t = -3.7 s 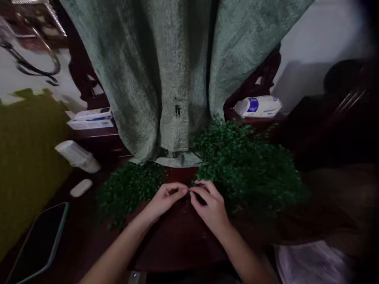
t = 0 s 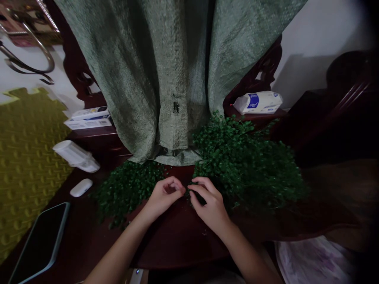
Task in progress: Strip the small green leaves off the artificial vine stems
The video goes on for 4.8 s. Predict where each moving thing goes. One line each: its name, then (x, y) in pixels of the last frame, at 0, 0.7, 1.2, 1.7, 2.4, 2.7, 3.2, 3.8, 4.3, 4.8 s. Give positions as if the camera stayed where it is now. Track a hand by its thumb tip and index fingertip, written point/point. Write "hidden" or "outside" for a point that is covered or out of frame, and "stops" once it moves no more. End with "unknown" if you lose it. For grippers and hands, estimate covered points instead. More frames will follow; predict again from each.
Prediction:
left hand: (187, 192)/(183, 191) (186, 195)/(184, 195) (187, 199)/(183, 198) (185, 198)/(179, 198) (184, 189)/(179, 188) (174, 178)/(173, 175) (158, 176)/(164, 174) (188, 194)/(188, 192) (189, 193)/(187, 190) (186, 194)/(185, 194)
right hand: (194, 192)/(186, 188) (194, 194)/(188, 194) (195, 196)/(190, 199) (194, 197)/(190, 198) (196, 193)/(191, 194) (196, 192)/(193, 193) (197, 191)/(192, 192) (197, 189)/(191, 188) (193, 197)/(191, 191) (190, 199)/(188, 197)

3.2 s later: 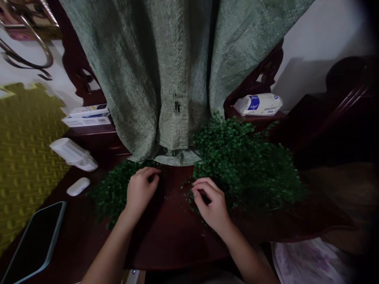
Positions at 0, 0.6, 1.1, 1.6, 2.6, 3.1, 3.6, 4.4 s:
artificial vine sprig with small green leaves: (191, 197) (191, 197) (189, 195) (187, 196) (189, 198) (190, 199) (188, 205) (187, 199)
left hand: (157, 176)/(163, 174) (187, 195)/(187, 192) (188, 193)/(186, 191) (185, 194)/(184, 195) (188, 200)/(188, 202) (189, 202)/(191, 201) (185, 209)/(189, 209) (182, 200)/(188, 201)
right hand: (197, 191)/(192, 193) (196, 190)/(190, 188) (193, 197)/(190, 192) (190, 200)/(187, 198) (193, 199)/(188, 204) (194, 202)/(192, 207) (191, 211)/(192, 216) (192, 207)/(184, 209)

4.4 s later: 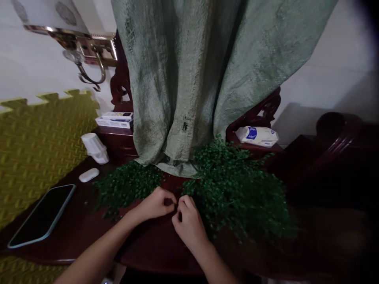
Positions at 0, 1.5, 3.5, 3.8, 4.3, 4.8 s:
artificial vine sprig with small green leaves: (178, 207) (186, 205) (178, 206) stops
left hand: (173, 206)/(179, 209) (185, 213)/(184, 202) (59, 190)/(63, 185) (52, 199)/(65, 195) (25, 212)/(43, 199) (58, 195)/(64, 191)
right hand: (181, 215)/(174, 214) (191, 198)/(188, 196) (179, 204)/(180, 204) stops

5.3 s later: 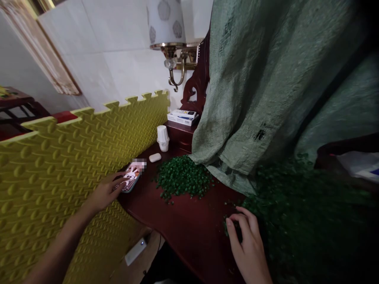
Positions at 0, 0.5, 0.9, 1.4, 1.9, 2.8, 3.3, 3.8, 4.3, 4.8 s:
artificial vine sprig with small green leaves: (229, 221) (230, 218) (250, 235) (255, 249) (261, 237) (263, 247) (256, 247) (258, 249) (256, 246) (260, 248)
left hand: (126, 183)/(129, 180) (162, 198)/(165, 193) (196, 221)/(201, 217) (208, 233)/(208, 225) (259, 216)/(252, 215) (247, 225)/(243, 230) (247, 227)/(244, 234) (243, 230)/(241, 240) (234, 214)/(239, 207) (234, 205)/(235, 209)
right hand: (229, 222)/(228, 220) (231, 222)/(230, 221) (270, 233)/(256, 228) (290, 243)/(263, 238) (263, 217)/(259, 216) (260, 207)/(250, 203) (231, 185)/(221, 182) (234, 206)/(225, 200) (237, 207)/(232, 206) (240, 210)/(237, 212)

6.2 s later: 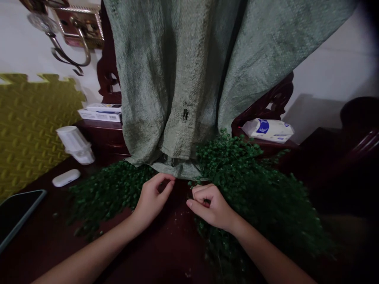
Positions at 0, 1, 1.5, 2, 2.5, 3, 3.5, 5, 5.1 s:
artificial vine sprig with small green leaves: (209, 229) (209, 235) (206, 233) (205, 233) (205, 234) (204, 236) (209, 227) (206, 237) (206, 237)
left hand: (173, 182)/(176, 182) (188, 197)/(186, 195) (186, 195)/(183, 195) (186, 190)/(184, 196) (187, 192)/(181, 201) (188, 194)/(180, 203) (184, 190)/(174, 196) (186, 204)/(185, 209) (185, 205)/(185, 210)
right hand: (188, 201)/(210, 207) (185, 216)/(204, 223) (189, 196)/(180, 196) (189, 191)/(183, 195) (185, 199)/(184, 201) (185, 200)/(187, 209) (191, 193)/(189, 185) (185, 202)/(179, 201) (185, 202)/(179, 202)

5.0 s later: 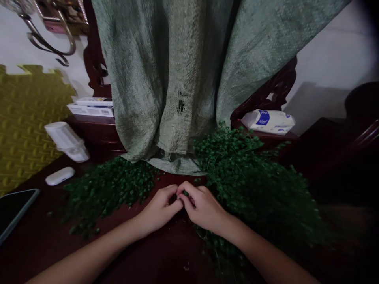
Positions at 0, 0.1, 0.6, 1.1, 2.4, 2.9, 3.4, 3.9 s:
left hand: (183, 199)/(183, 204) (183, 200)/(183, 205) (183, 191)/(183, 195) (184, 191)/(184, 185) (181, 198)/(169, 192) (183, 209)/(175, 203) (174, 200)/(175, 202) (161, 184)/(161, 189)
right hand: (183, 197)/(177, 197) (182, 197)/(177, 197) (188, 184)/(184, 182) (187, 190)/(185, 186) (187, 197)/(182, 199) (190, 189)/(186, 191) (190, 186)/(187, 188) (192, 190)/(182, 180)

